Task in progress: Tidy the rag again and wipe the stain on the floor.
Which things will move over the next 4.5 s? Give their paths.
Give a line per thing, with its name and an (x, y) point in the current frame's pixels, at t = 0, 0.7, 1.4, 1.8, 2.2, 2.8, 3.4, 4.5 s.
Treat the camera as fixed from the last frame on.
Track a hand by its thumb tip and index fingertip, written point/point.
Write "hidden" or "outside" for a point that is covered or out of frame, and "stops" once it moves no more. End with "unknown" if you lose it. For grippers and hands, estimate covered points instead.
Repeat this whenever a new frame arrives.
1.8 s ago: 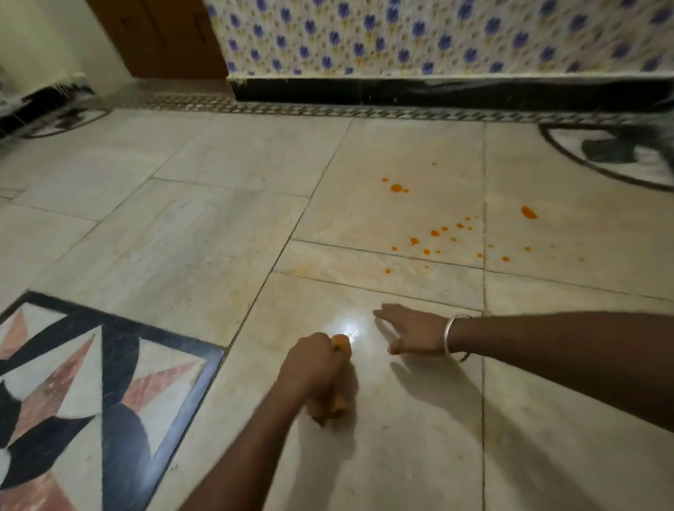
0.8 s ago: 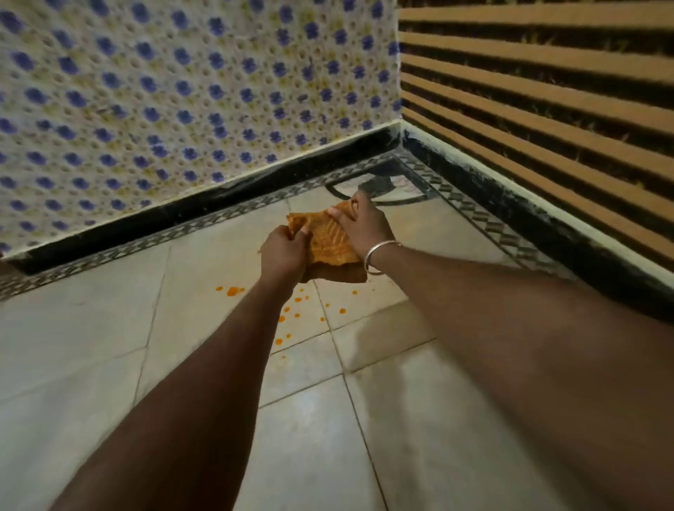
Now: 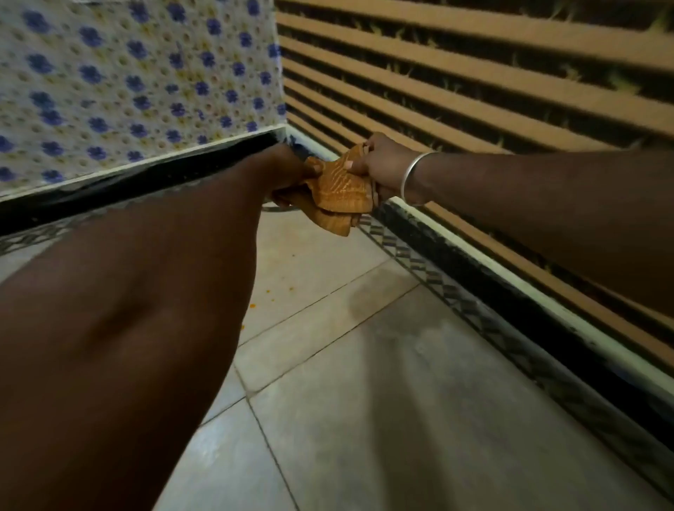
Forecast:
orange patterned rag: (337, 193) (307, 233) (309, 270) (296, 265) (303, 281) (300, 285) (276, 318) (232, 324)
left hand: (319, 165)/(309, 172) (288, 220)/(281, 219) (301, 254)/(289, 238) (310, 264)/(298, 247) (325, 280)/(306, 262) (326, 283)/(303, 268) (295, 320)/(285, 302) (260, 321)/(244, 300)
right hand: (348, 162)/(357, 150) (319, 214)/(323, 202) (332, 260)/(335, 250) (334, 277)/(337, 254) (334, 278)/(337, 255) (334, 277)/(337, 257) (335, 276)/(336, 256) (271, 314)/(264, 293)

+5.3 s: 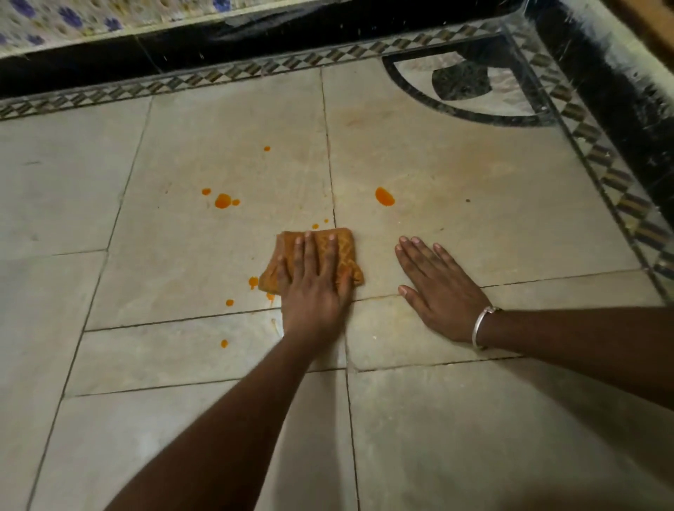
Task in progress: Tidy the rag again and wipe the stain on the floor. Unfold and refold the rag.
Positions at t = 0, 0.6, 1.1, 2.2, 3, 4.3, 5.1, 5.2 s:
orange patterned rag: (313, 261) (304, 255) (313, 319) (233, 295) (203, 280) (191, 286) (216, 291) (213, 248)
left hand: (344, 272)/(326, 238) (337, 263)/(317, 229) (333, 331)/(329, 298) (272, 291)/(253, 262) (236, 277)/(217, 250) (222, 280)/(198, 254) (163, 259)/(205, 270) (138, 211)/(202, 217)
right hand: (405, 285)/(403, 246) (404, 286)/(404, 248) (403, 283)/(399, 244) (290, 304)/(286, 267) (292, 302)/(286, 266) (293, 304)/(289, 266) (279, 239)/(285, 231) (241, 186)/(253, 164)

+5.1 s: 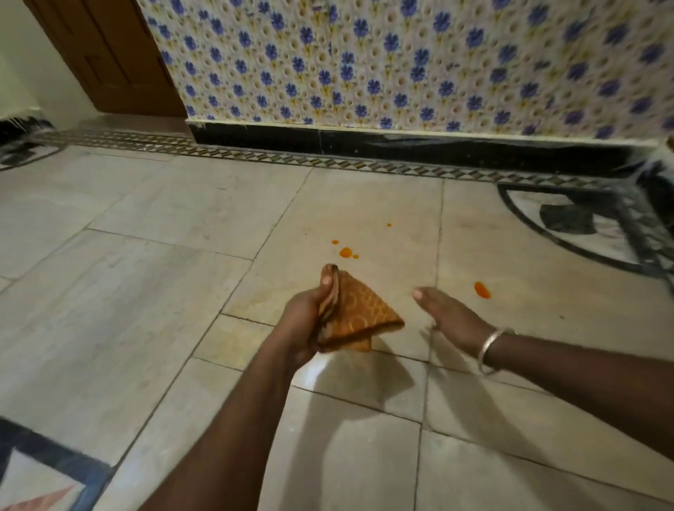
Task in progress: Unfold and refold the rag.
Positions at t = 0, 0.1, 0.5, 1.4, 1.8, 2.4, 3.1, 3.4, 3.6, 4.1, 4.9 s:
orange patterned rag: (356, 313) (370, 282) (412, 234) (436, 239) (441, 252) (459, 247) (425, 280) (428, 290) (431, 282) (445, 149) (392, 213)
left hand: (334, 278)/(350, 296) (340, 243)/(367, 259) (385, 179)/(429, 203) (423, 250)/(412, 207) (424, 263)/(426, 240) (426, 235)/(439, 235) (419, 242)/(425, 245) (424, 266)/(386, 224) (419, 278)/(416, 248) (429, 118)/(417, 119) (372, 196)/(366, 202)
right hand: (413, 291)/(410, 288) (416, 248)/(415, 236) (413, 269)/(410, 205) (429, 185)/(416, 192) (458, 181)/(446, 192) (480, 182)/(461, 187) (449, 280)/(449, 230) (453, 281)/(448, 256) (452, 267)/(454, 249) (474, 94)/(474, 86) (411, 187)/(409, 183)

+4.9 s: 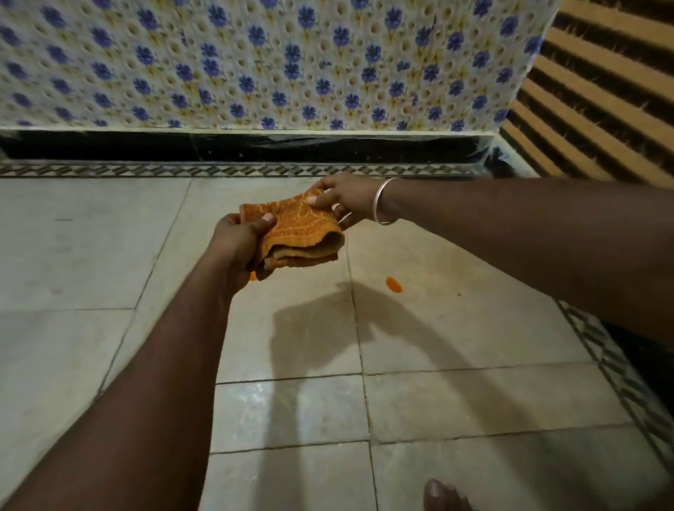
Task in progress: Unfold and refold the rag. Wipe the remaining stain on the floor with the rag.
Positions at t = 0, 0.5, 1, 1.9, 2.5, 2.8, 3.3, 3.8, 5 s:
orange patterned rag: (295, 232) (347, 218) (453, 247) (455, 252) (453, 256) (449, 274) (465, 305) (406, 287) (376, 274)
left hand: (269, 217)/(263, 223) (329, 195)/(310, 191) (439, 225)/(426, 213) (474, 261)/(470, 239) (474, 261)/(465, 239) (474, 284)/(453, 256) (468, 310)/(466, 307) (406, 269)/(391, 245) (400, 283)/(381, 258)
right hand: (310, 204)/(307, 197) (369, 214)/(352, 193) (477, 250)/(465, 226) (480, 288)/(493, 268) (481, 290)/(492, 271) (494, 283)/(492, 268) (494, 280)/(492, 267) (439, 273)/(436, 256) (439, 281)/(439, 259)

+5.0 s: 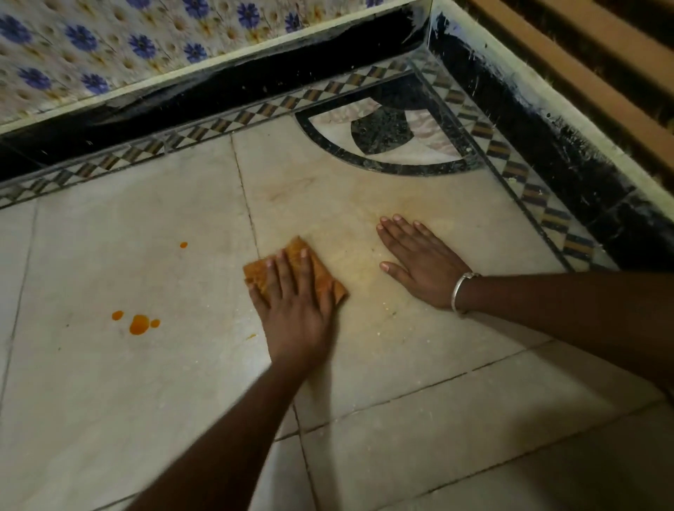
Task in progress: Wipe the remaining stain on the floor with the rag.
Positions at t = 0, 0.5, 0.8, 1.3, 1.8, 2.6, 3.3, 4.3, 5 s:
orange patterned rag: (295, 280) (281, 247) (244, 310) (343, 384) (226, 342) (296, 361) (333, 394) (163, 341) (165, 327)
left hand: (330, 285)/(299, 253) (317, 254)/(291, 220) (272, 319)/(243, 295) (319, 345)/(323, 357) (144, 323)/(214, 304) (352, 369)/(330, 317) (333, 399)/(338, 383) (200, 322)/(184, 289) (203, 306)/(174, 281)
right hand: (385, 262)/(383, 225) (381, 267)/(382, 225) (380, 267)/(382, 224) (380, 277)/(380, 238) (256, 266)/(255, 273) (328, 309)/(317, 276) (325, 315)/(313, 272) (215, 312)/(217, 278) (221, 310)/(222, 276)

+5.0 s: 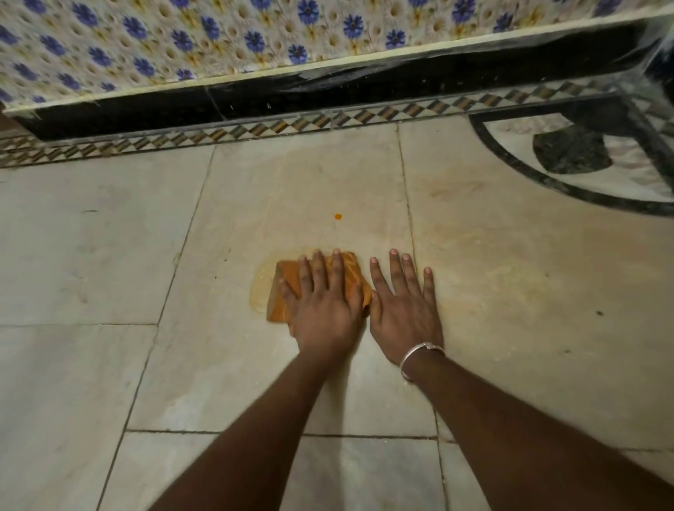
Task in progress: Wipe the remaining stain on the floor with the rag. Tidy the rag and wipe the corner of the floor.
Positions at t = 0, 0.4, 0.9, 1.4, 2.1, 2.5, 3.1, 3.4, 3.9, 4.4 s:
orange patterned rag: (318, 291) (272, 298) (263, 283) (262, 259) (236, 280) (308, 356) (335, 269) (312, 247) (356, 235) (357, 299)
left hand: (358, 282)/(333, 250) (299, 278)/(268, 259) (289, 269)/(260, 249) (293, 252)/(270, 227) (265, 268)/(234, 256) (349, 350)/(318, 337) (255, 225)/(340, 219) (284, 217)/(334, 212) (316, 249)/(260, 210) (370, 234)/(369, 226)
right hand: (376, 292)/(378, 259) (372, 295)/(378, 261) (372, 295)/(378, 261) (372, 294)/(379, 260) (372, 297)/(378, 263) (381, 280)/(379, 262) (346, 254)/(356, 206) (290, 266)/(309, 233) (366, 144)/(351, 148) (377, 170)/(400, 167)

